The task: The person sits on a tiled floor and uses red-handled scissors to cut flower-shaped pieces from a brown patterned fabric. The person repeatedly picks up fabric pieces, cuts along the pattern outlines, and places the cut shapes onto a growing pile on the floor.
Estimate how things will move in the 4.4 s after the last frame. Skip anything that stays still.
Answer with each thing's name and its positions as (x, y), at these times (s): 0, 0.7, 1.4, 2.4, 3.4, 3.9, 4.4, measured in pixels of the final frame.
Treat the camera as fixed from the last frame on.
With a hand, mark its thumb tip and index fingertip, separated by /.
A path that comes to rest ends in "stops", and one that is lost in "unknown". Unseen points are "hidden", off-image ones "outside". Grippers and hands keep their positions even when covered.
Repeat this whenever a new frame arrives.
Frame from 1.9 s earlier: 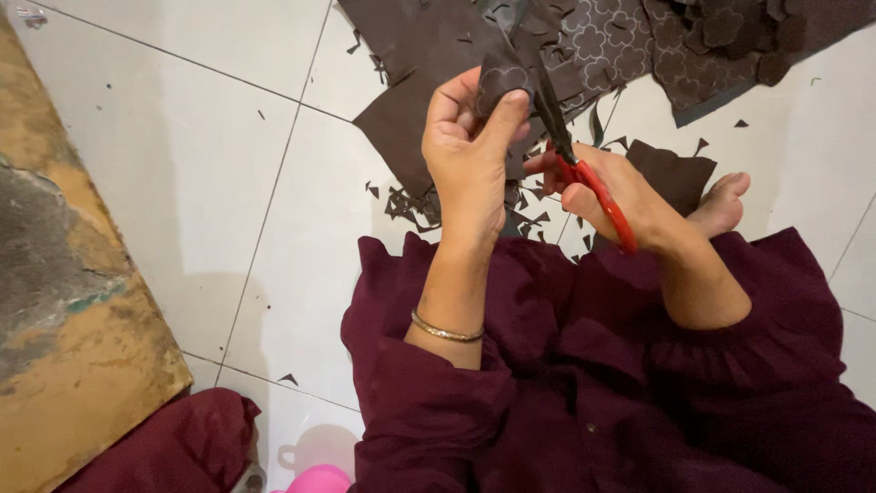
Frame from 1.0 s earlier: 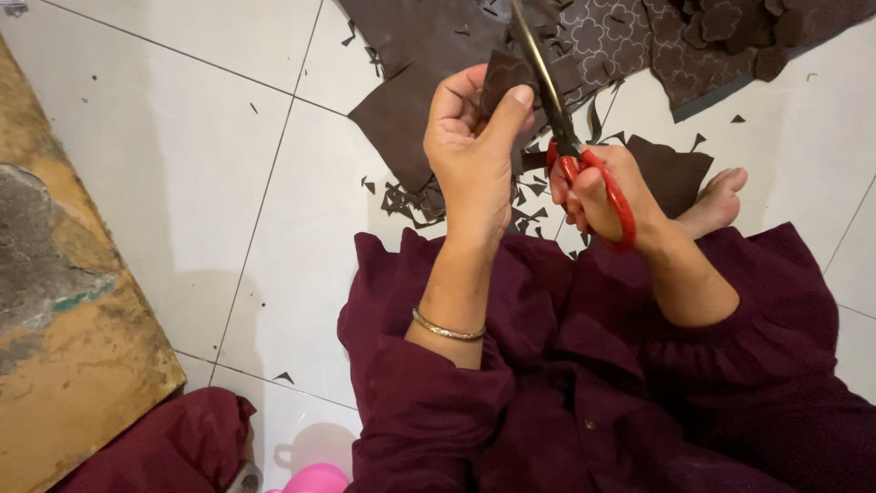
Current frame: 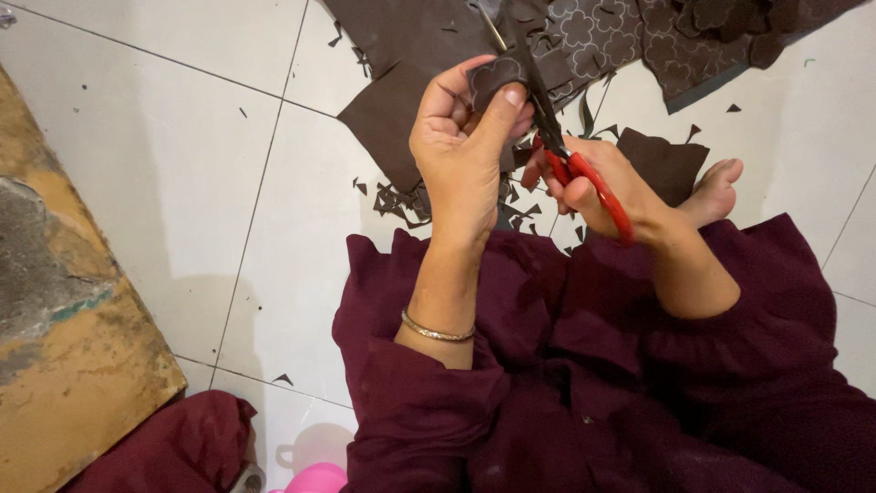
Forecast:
red-handled scissors: (553, 140) (556, 144) (564, 141) (578, 138) (649, 73) (573, 113) (552, 131)
small brown flower-shaped fabric piece: (495, 81) (500, 84) (496, 85) (494, 93) (562, 113) (497, 83) (493, 74)
left hand: (511, 89)/(491, 64) (517, 93)/(499, 66) (512, 94)/(498, 67) (510, 104)/(502, 81) (558, 129)/(552, 117) (511, 93)/(499, 88) (508, 89)/(496, 84)
right hand: (574, 187)/(542, 183) (611, 189)/(534, 189) (623, 183)/(569, 200) (607, 191)/(571, 184) (593, 116)/(588, 122) (566, 149)/(542, 135) (553, 175)/(531, 166)

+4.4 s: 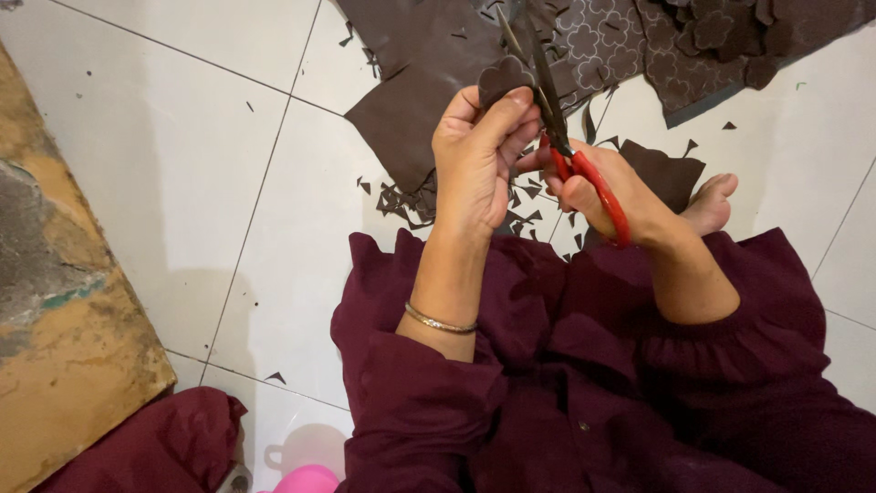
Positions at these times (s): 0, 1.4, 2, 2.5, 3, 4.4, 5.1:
red-handled scissors: (558, 138) outside outside (855, 132) (801, 111) (556, 116) (547, 139)
left hand: (518, 97)/(506, 90) (674, 32)/outside (596, 41)/outside (524, 40)/outside (488, 139)/(485, 98) (499, 80)/(490, 81) (498, 79)/(482, 75)
right hand: (559, 181)/(536, 172) outside outside outside (832, 56)/(824, 84) (551, 161)/(534, 140) (565, 184)/(513, 167)

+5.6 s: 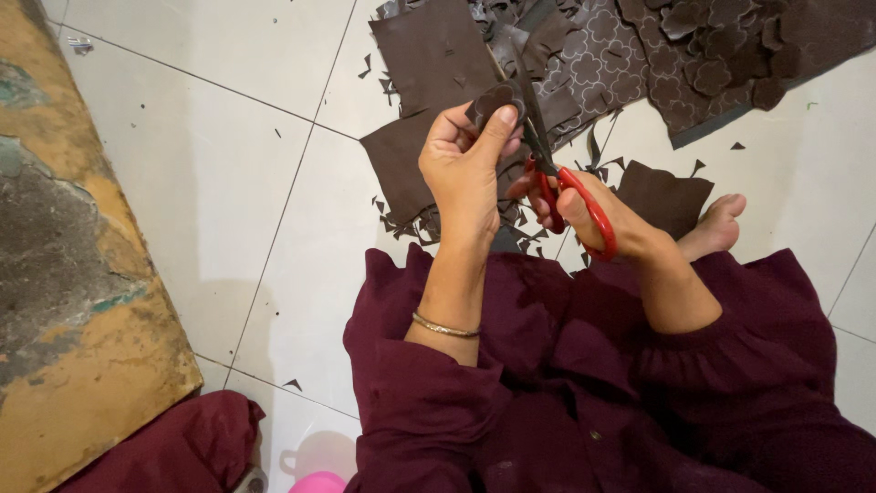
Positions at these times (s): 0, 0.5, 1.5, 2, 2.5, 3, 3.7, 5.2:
red-handled scissors: (545, 163) (551, 160) (627, 114) (565, 148) (548, 161) (543, 163) (558, 163) (557, 158)
small brown flower-shaped fabric piece: (494, 107) (490, 107) (551, 122) (499, 117) (497, 114) (499, 112) (491, 113) (506, 111)
left hand: (505, 110)/(492, 108) (501, 110)/(490, 102) (550, 142)/(543, 124) (505, 120)/(490, 108) (506, 116)/(492, 106) (507, 115)/(493, 107) (499, 119)/(487, 105) (515, 121)/(505, 99)
right hand: (566, 194)/(520, 196) (586, 188)/(537, 208) (575, 154)/(575, 150) (561, 182)/(538, 161) (552, 206)/(526, 189) (571, 194)/(523, 202) (595, 173)/(582, 229) (555, 191)/(529, 186)

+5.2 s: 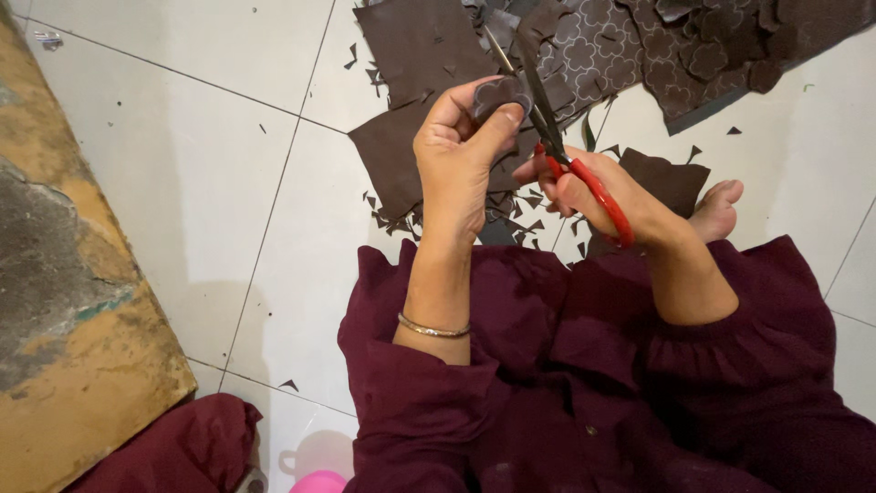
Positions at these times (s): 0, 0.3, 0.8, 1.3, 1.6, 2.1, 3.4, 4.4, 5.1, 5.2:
small brown flower-shaped fabric piece: (501, 100) (499, 102) (491, 106) (497, 94) (501, 96) (495, 98) (495, 101) (498, 104) (484, 103) (479, 101)
left hand: (511, 110)/(500, 87) (511, 109)/(497, 86) (502, 109)/(488, 91) (503, 106)/(481, 99) (506, 112)/(483, 101) (503, 112)/(490, 85) (504, 111)/(480, 106) (508, 112)/(489, 93) (493, 110)/(472, 97) (488, 110)/(467, 99)
right hand: (554, 183)/(526, 177) (575, 180)/(539, 197) (574, 168)/(543, 193) (558, 189)/(525, 177) (567, 176)/(525, 182) (583, 175)/(533, 203) (551, 181)/(516, 184) (591, 174)/(520, 202) (575, 171)/(519, 187) (559, 179)/(513, 188)

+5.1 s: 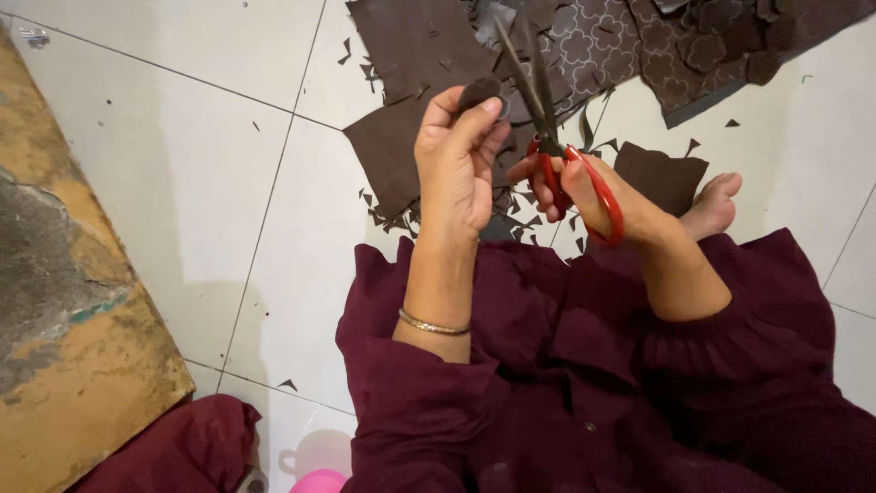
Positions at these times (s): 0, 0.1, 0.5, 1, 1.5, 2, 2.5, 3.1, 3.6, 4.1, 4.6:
red-handled scissors: (549, 141) (541, 148) (537, 151) (537, 152) (540, 151) (754, 82) (808, 119) stops
small brown flower-shaped fabric piece: (482, 97) (476, 95) (481, 94) (482, 96) (483, 96) (453, 110) hidden hidden hidden hidden hidden
large brown flower-patterned fabric sheet: (409, 92) (409, 92) (409, 92) (409, 92) (409, 92) (409, 92) (409, 92) (414, 59) (510, 77) (537, 107) (537, 107)
brown fabric offcut with black edge: hidden hidden hidden hidden hidden hidden hidden hidden hidden (468, 64) (464, 29)
left hand: (491, 104)/(470, 91) (486, 104)/(464, 93) (489, 102)/(470, 91) (490, 102)/(469, 95) (488, 104)/(471, 92) (454, 113)/(443, 98) outside (451, 105)/(431, 74) (474, 28)/(448, 10) (440, 129)/(408, 91) (424, 89)/(418, 46)
right hand: (574, 166)/(518, 182) (559, 174)/(512, 183) (560, 190)/(514, 185) (575, 178)/(523, 203) (570, 166)/(538, 207) (813, 54)/(750, 82) (860, 61)/(835, 74) (854, 60)/(843, 72) (855, 53)/(843, 77) (839, 61)/(839, 94) (829, 62)/(831, 97)

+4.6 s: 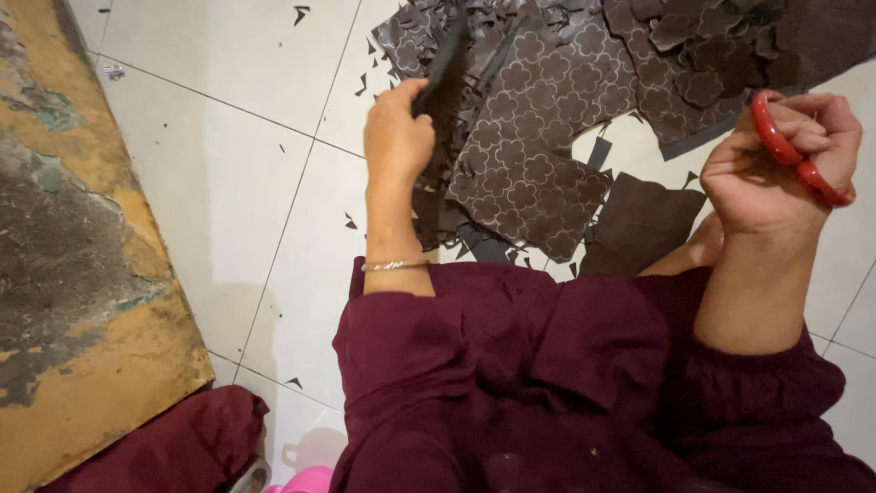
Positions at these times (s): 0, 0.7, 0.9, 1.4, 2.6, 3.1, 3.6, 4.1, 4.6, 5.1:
red-handled scissors: (798, 151) (798, 151) (796, 150) (791, 151) (709, 97) (603, 116) (703, 118) (754, 227) outside (862, 321)
large brown flower-patterned fabric sheet: (527, 137) (527, 137) (527, 137) (527, 137) (527, 96) (420, 97) (519, 138) (611, 265) (686, 334) (662, 385)
brown fabric offcut with black edge: (441, 75) (410, 91) (412, 90) (412, 104) (364, 197) stops
left hand: (425, 120)/(420, 82) (437, 134)/(398, 80) (409, 124)/(402, 96) (391, 102)/(394, 83) (479, 103)/(478, 81) (454, 158)/(412, 117) (466, 250)/(469, 175) (479, 266)/(488, 239) (549, 364)/(564, 331) (530, 432)/(550, 386)
right hand: (817, 100)/(820, 134) (799, 98)/(817, 144) (803, 95)/(811, 141) (790, 96)/(807, 143) (670, 94)/(647, 112) (596, 134)/(570, 163) (632, 160)/(633, 145) (687, 269)/(664, 234) (819, 371)/(806, 344) (798, 357)/(830, 362)

